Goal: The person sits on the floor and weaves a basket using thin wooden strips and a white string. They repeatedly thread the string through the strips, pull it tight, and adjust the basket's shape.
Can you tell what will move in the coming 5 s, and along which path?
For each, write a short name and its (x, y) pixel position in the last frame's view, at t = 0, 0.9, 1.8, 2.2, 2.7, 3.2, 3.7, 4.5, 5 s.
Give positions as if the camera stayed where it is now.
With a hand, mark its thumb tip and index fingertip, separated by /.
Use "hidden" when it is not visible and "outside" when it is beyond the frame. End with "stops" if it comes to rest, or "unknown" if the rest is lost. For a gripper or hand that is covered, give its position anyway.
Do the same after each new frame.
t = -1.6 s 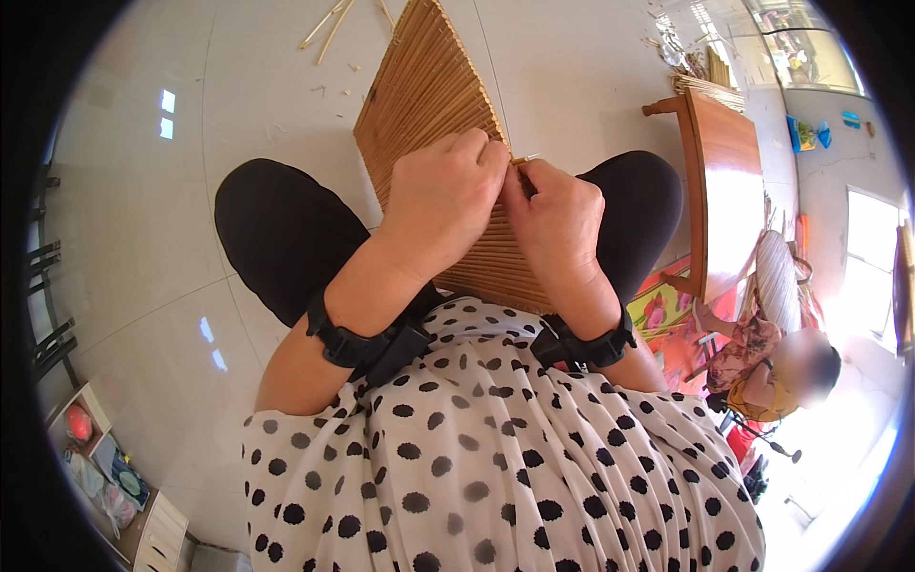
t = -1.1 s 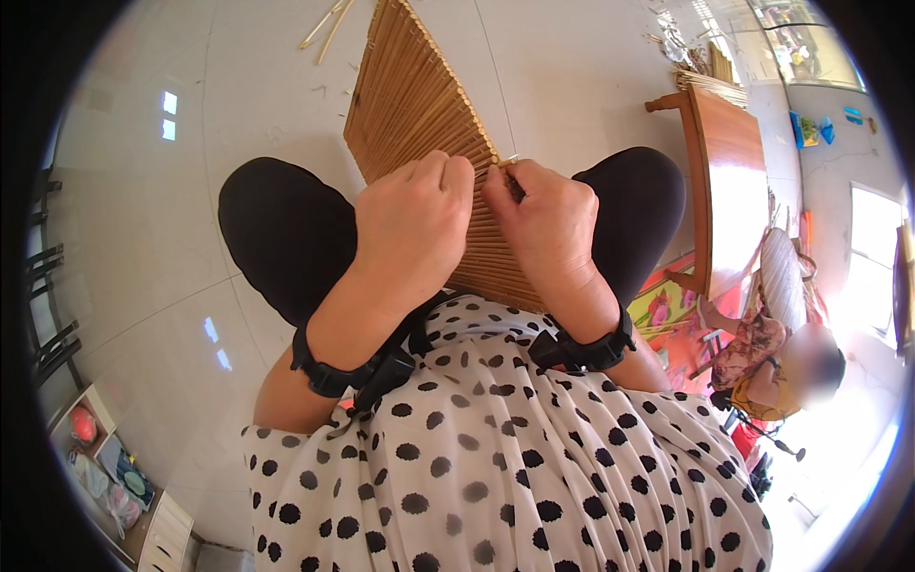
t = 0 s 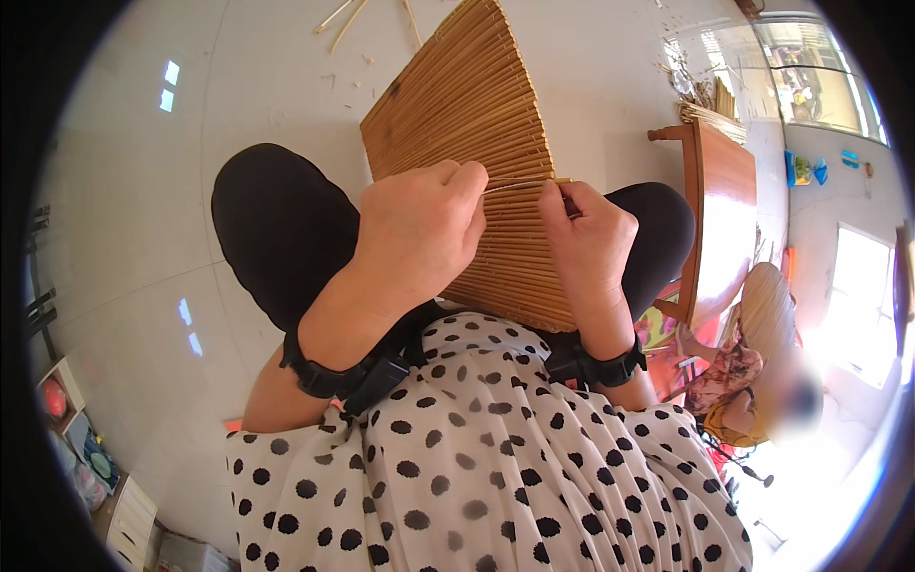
woven wooden strip panel: (472, 143) (471, 141) (473, 142) (472, 142) (476, 143) (480, 146) (497, 141) (496, 135) (433, 169)
needle with white string: (512, 186) (512, 185) (514, 187) (517, 187) (524, 190) (511, 190) (493, 192) (485, 194) hidden
left hand: (466, 197)/(465, 199) (473, 204)/(466, 200) (472, 204)/(468, 199) (473, 203)/(471, 203) (479, 213)/(490, 203) (477, 207)/(493, 194) (464, 203)/(481, 188) (478, 193)/(481, 191) (383, 208)/(384, 201)
right hand: (549, 184)/(554, 192) (548, 186)/(552, 195) (550, 187)/(554, 200) (548, 189)/(553, 203) (544, 188)/(554, 213) (532, 195)/(542, 210) (517, 199)/(533, 224) (504, 211)/(524, 226) (417, 277)/(447, 214)

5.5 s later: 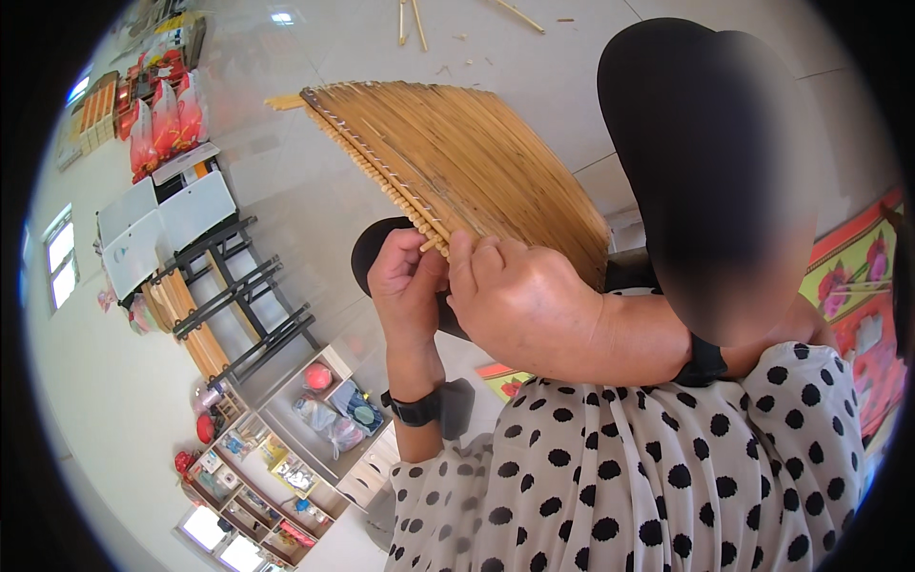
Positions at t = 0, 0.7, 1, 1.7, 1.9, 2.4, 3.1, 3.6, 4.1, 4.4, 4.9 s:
woven wooden strip panel: (457, 186) (470, 122) (473, 114) (482, 128) (487, 130) (503, 120) (496, 123) (492, 124) (490, 122) (482, 127) (469, 120)
left hand: (433, 245)/(430, 244) (521, 167)/(516, 164) (543, 155)/(535, 154) (507, 185)/(501, 189) (491, 201)/(486, 206) (502, 190)/(485, 202) (503, 187)/(486, 198) (511, 180)/(502, 186) (515, 181)/(508, 183) (516, 182)/(514, 183) (504, 178)/(507, 183)
right hand: (477, 297)/(467, 240) (520, 168)/(565, 170) (549, 142)/(590, 156) (551, 147)/(575, 143) (557, 138)/(579, 135) (580, 123)/(604, 119) (569, 126)/(599, 132) (569, 130)/(603, 145) (563, 139)/(589, 146) (555, 147)/(589, 171) (530, 166)/(566, 187)

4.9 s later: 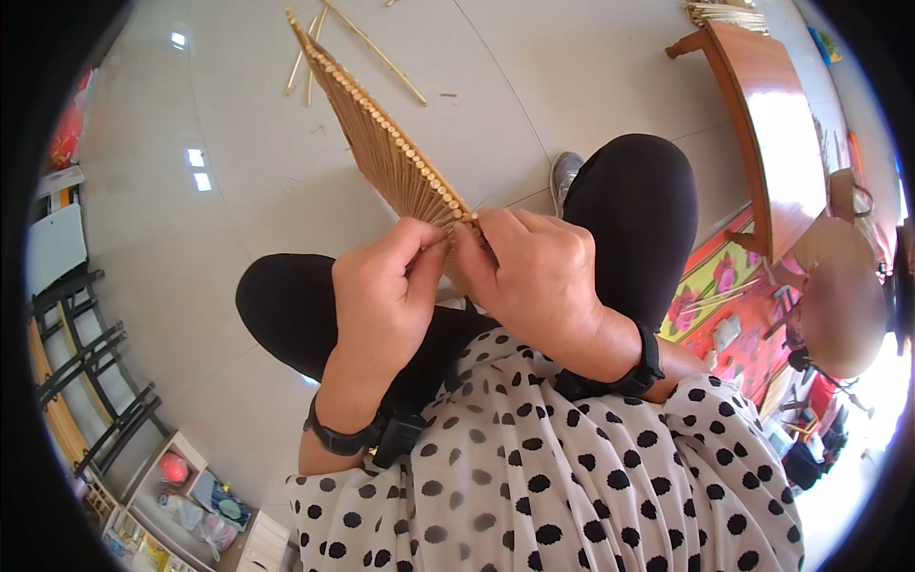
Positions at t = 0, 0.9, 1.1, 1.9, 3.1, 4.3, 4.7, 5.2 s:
woven wooden strip panel: (409, 180) (411, 167) (395, 159) (403, 216) (444, 184) (482, 211) stops
needle with white string: (449, 233) hidden hidden (458, 220) hidden (488, 114) (494, 121) (463, 136)
left hand: (431, 240)/(434, 245) (439, 225)/(429, 228) (441, 214)/(426, 217) (358, 156)/(359, 146) (470, 247)/(454, 218) (478, 115)/(479, 106) (485, 118)/(483, 115) (448, 132)/(449, 131)
right hand: (462, 230)/(494, 249) (459, 239)/(483, 245) (463, 237)/(487, 239) (511, 198)/(513, 171) (417, 209)/(447, 150) (496, 117)/(524, 138) (502, 125)/(526, 141) (490, 132)/(516, 152)

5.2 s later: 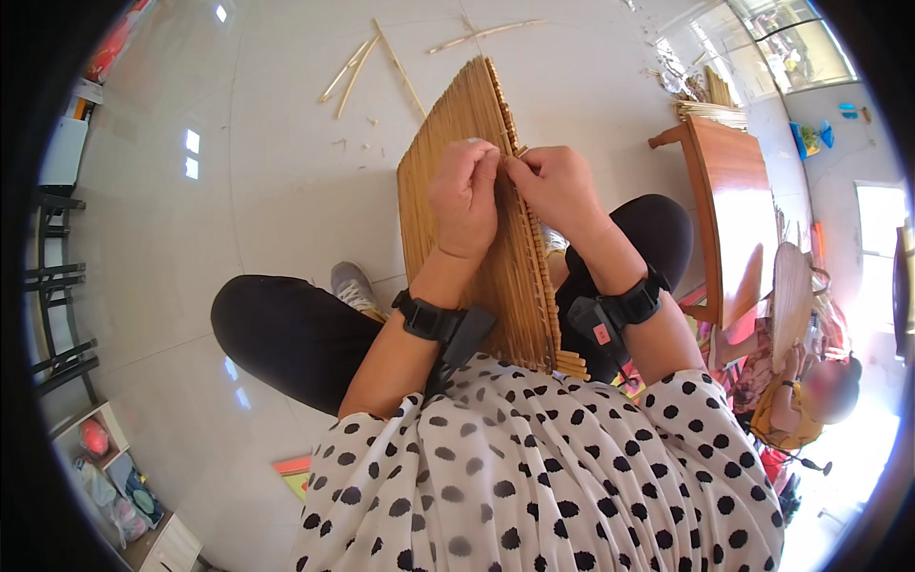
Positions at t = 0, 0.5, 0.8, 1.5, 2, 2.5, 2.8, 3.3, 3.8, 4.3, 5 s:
woven wooden strip panel: (486, 229) (483, 231) (479, 231) (476, 230) (432, 225) (409, 241) (419, 231) (434, 237) (426, 244) (433, 253) (475, 229)
needle with white string: (500, 156) (493, 143) (464, 130) (448, 156) (363, 191) (324, 238) (334, 235) (359, 239) (347, 237) (359, 227) (401, 179)
left hand: (488, 151)/(488, 152) (470, 117)/(481, 120) (393, 88)/(404, 88) (379, 118)/(385, 125) (360, 176)/(369, 188) (315, 222)/(327, 228) (330, 220)/(339, 224) (351, 221)/(360, 227) (341, 226)/(353, 229) (349, 212)/(363, 219) (373, 150)/(388, 152)
right hand: (512, 164)/(526, 185) (513, 165)/(526, 181) (511, 165)/(527, 186) (503, 169)/(523, 188) (394, 219)/(411, 214) (377, 295)/(383, 234) (374, 289)/(392, 221) (390, 260)/(409, 209) (381, 257)/(404, 207) (385, 249)/(400, 211) (476, 199)/(484, 190)

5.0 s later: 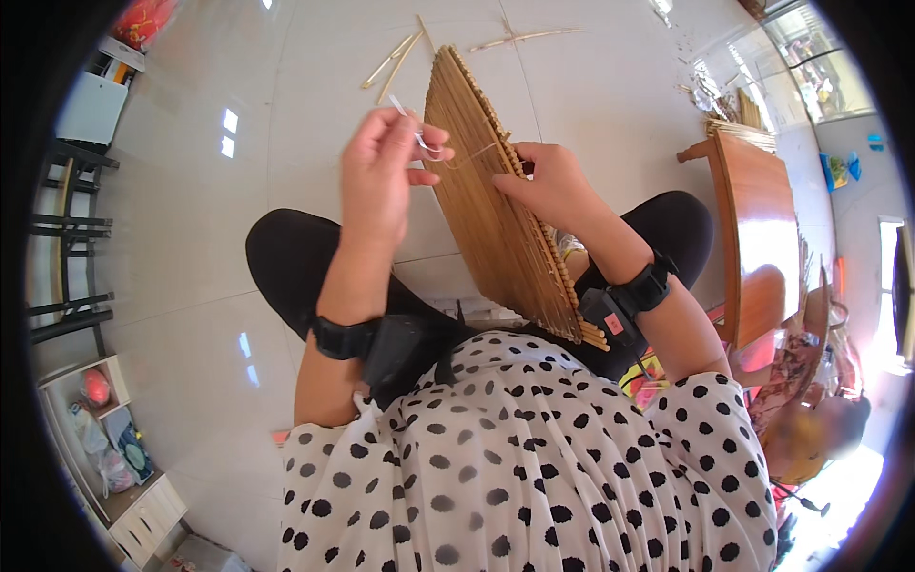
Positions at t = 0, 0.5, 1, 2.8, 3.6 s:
woven wooden strip panel: (497, 207) (502, 198) (497, 188) (483, 191) (472, 170)
needle with white string: (432, 147) (361, 126) (340, 117) (428, 138) (482, 156)
left hand: (408, 117)/(422, 122) (238, 88)/(263, 75) (200, 82)/(225, 61) (369, 140)/(376, 143) (457, 181)/(461, 167)
right hand: (500, 177)/(510, 172) (517, 173)/(523, 147) (518, 183)/(516, 154) (514, 202)/(501, 160) (513, 203)/(504, 162)

